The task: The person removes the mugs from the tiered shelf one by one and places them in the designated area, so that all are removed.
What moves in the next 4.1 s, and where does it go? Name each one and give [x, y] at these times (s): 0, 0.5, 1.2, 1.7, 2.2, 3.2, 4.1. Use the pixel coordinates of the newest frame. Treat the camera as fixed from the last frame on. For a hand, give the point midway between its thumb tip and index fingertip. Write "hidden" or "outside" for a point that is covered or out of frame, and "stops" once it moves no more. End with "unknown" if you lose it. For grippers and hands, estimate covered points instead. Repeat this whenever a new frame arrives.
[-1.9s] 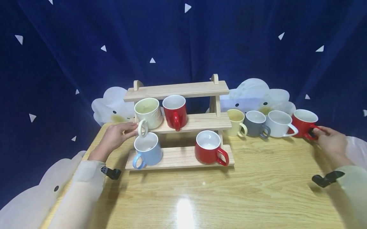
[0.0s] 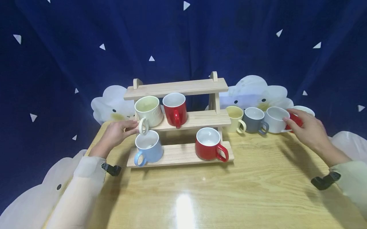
right hand: [288, 114] [270, 115] [241, 117] [224, 119] [207, 122] [179, 118] [183, 117]

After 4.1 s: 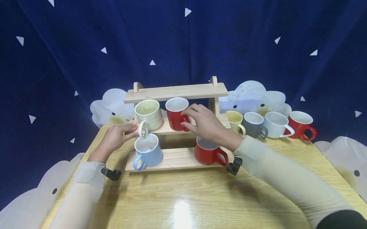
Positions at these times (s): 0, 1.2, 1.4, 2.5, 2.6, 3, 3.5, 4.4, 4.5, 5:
tall red mug: [177, 114] [183, 113] [183, 113] [196, 109] [198, 108] [209, 105] [224, 107] [242, 116] [244, 119] [249, 123]
right hand: [184, 120] [197, 116] [198, 116] [213, 109] [216, 108] [228, 104] [244, 107] [263, 118] [266, 120] [272, 126]

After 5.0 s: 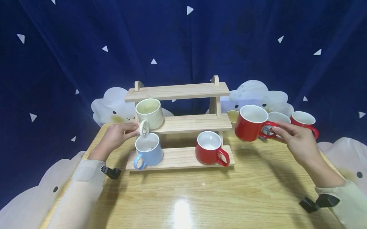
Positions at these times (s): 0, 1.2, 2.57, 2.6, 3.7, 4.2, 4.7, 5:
tall red mug: [251, 123] [248, 136] [243, 145] [243, 145] [241, 148] stops
right hand: [274, 126] [266, 141] [258, 150] [258, 151] [260, 147] [249, 138] [227, 133] [214, 132]

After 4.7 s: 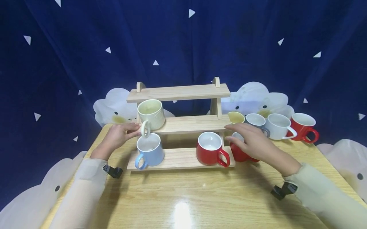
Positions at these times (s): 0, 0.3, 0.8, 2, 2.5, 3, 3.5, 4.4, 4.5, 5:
right hand: [227, 134] [215, 132] [195, 129] [155, 128] [144, 129] [141, 128] [150, 126] [167, 124] [167, 124] [169, 121]

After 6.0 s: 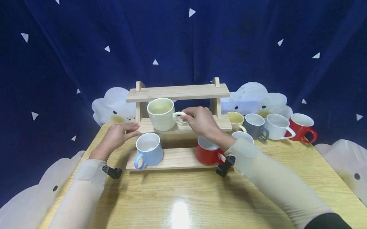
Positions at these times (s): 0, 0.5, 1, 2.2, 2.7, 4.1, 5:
cream embossed mug: [162, 114] [174, 112] [192, 108] [225, 106] [239, 108] [272, 126] [269, 139]
right hand: [182, 116] [196, 115] [215, 111] [250, 111] [264, 113] [295, 136] [295, 149]

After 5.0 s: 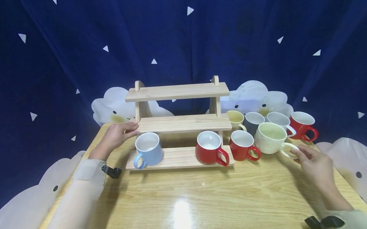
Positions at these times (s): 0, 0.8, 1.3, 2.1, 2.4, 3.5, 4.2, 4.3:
cream embossed mug: [270, 138] [265, 144] stops
right hand: [295, 148] [287, 153] [285, 154] [284, 152] [282, 147] [244, 154] [229, 157] [228, 157]

